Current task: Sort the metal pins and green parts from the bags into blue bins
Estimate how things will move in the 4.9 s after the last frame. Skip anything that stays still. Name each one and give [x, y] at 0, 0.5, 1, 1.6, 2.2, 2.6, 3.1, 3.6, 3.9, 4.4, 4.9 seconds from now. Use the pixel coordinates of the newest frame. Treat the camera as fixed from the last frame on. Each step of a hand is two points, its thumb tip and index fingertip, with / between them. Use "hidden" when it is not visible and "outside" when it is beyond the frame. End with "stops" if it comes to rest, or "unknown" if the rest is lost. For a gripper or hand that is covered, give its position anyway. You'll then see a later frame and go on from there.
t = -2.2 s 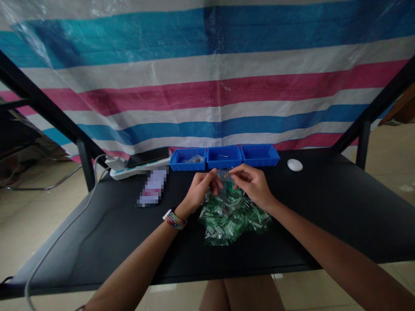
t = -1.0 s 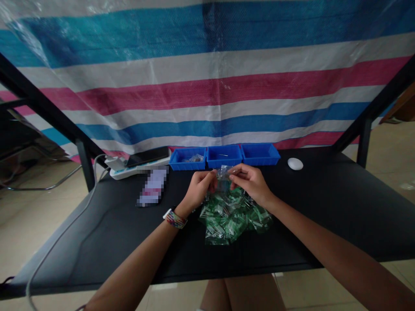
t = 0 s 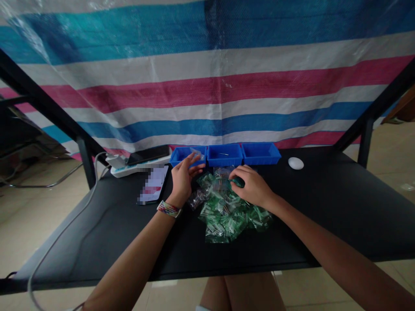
small bag of green parts: hidden [238, 180] [228, 172] [226, 173] [230, 175] [226, 171] [226, 171] [226, 172] [227, 171] [256, 145] [256, 154]
left hand: [193, 156]/[197, 155] [201, 161]/[205, 160] [220, 170]/[220, 173] [222, 172]/[217, 180] [223, 172]/[223, 181] [223, 172]/[219, 175] [219, 168]/[216, 178] [219, 169]/[222, 182] [221, 171]/[221, 179] [222, 177]/[225, 174] [223, 187]/[229, 179]
right hand: [231, 183]/[229, 181] [234, 182]/[232, 179] [234, 170]/[236, 169] [230, 173]/[231, 174] [233, 174]/[231, 173] [233, 170]/[230, 161] [229, 173]/[232, 175] [233, 173]/[227, 172] [236, 167]/[232, 156] [260, 148]/[259, 143] [261, 153]/[256, 146]

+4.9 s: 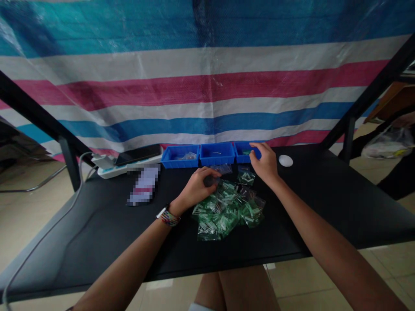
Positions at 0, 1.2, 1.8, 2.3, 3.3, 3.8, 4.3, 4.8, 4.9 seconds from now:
small clear bag of parts: [224, 170] [217, 170] [217, 172] [218, 170] [214, 171] [186, 157] stops
left hand: [216, 185]/[221, 178] [214, 169]/[211, 173] [210, 166]/[217, 185] [216, 170]/[216, 175] [212, 169]/[214, 176] [182, 157]/[187, 155] [189, 160]/[193, 157] [217, 172]/[215, 174] [217, 173]/[214, 175]
right hand: [253, 151]/[247, 145] [219, 177]/[220, 173] [226, 168]/[222, 168] [226, 165]/[223, 160] [225, 174]/[215, 171] [228, 176]/[222, 170] [229, 169]/[227, 174] [223, 169]/[222, 167] [222, 171]/[221, 167]

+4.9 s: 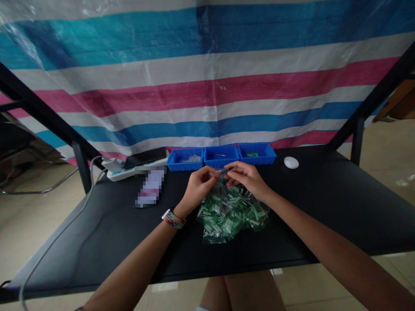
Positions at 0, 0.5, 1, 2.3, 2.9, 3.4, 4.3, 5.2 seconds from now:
small clear bag of parts: [222, 175] [220, 174] [219, 175] [219, 175] [197, 161] hidden hidden [194, 157]
small bag of green parts: hidden hidden hidden hidden hidden [206, 182] [211, 177] [223, 173]
left hand: [222, 175]/[219, 177] [214, 170]/[212, 187] [213, 167]/[223, 184] [213, 167]/[217, 186] [198, 161]/[200, 162] [196, 164]/[201, 161] [204, 167]/[202, 163] [216, 170]/[213, 165]
right hand: [227, 174]/[225, 170] [227, 172]/[226, 172] [227, 175]/[223, 175] [229, 176]/[224, 177] [236, 173]/[231, 173] [221, 191]/[212, 190] [224, 181]/[220, 175] [228, 171]/[233, 178]

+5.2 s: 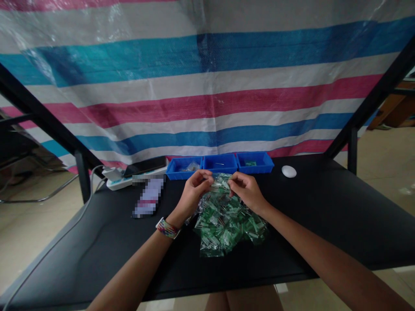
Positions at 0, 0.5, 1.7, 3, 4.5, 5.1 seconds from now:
small bag of green parts: [221, 182] [222, 180] [219, 183] [249, 162] stops
left hand: [215, 180]/[212, 174] [220, 185]/[216, 183] [214, 179]/[217, 192] [222, 202]/[228, 194] [216, 181]/[217, 190] [218, 182]/[216, 187]
right hand: [226, 181]/[231, 187] [226, 181]/[226, 182] [230, 184]/[218, 182] [257, 165]/[250, 161] [226, 183]/[222, 182] [224, 184]/[229, 182]

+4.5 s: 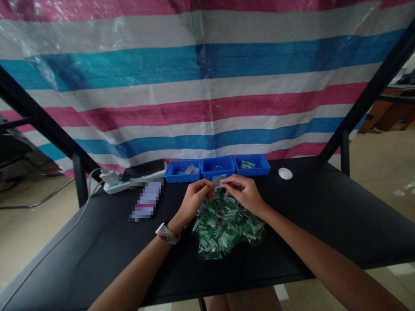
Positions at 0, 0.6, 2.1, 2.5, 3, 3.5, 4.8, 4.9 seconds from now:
small clear bag of parts: [219, 182] [218, 181] [186, 169] [191, 170] stops
thin metal pin: hidden hidden [237, 195] [237, 195] [235, 188] [222, 193] [220, 186] [220, 186]
left hand: [214, 183]/[215, 192] [216, 184]/[214, 189] [180, 172]/[180, 164] [185, 172]/[187, 167] [208, 183]/[210, 181] [221, 190]/[217, 200] [214, 184]/[215, 193] [216, 185]/[215, 193]
right hand: [224, 185]/[220, 184] [222, 186]/[226, 184] [243, 199]/[246, 199] [245, 198]/[245, 198] [231, 193]/[235, 192] [221, 199]/[227, 194] [224, 187]/[229, 186] [224, 188]/[228, 186]

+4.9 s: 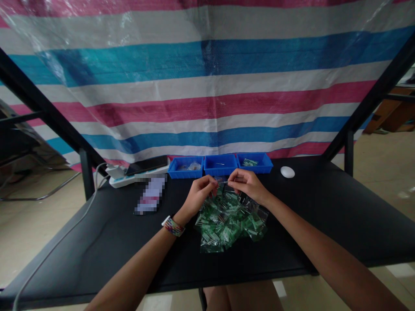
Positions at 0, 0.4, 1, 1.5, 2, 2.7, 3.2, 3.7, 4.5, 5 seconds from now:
thin metal pin: [222, 182] [224, 183] [230, 161] [220, 163] stops
thin metal pin: hidden hidden hidden [230, 191] [232, 188] [224, 185] stops
right hand: [227, 184]/[231, 183] [228, 182]/[233, 181] [237, 168]/[236, 165] [236, 193]/[235, 193] [236, 190]/[235, 190] [229, 186]/[230, 185] [230, 178]/[232, 181] [227, 181]/[230, 183] [227, 183]/[230, 182] [228, 182]/[229, 179]

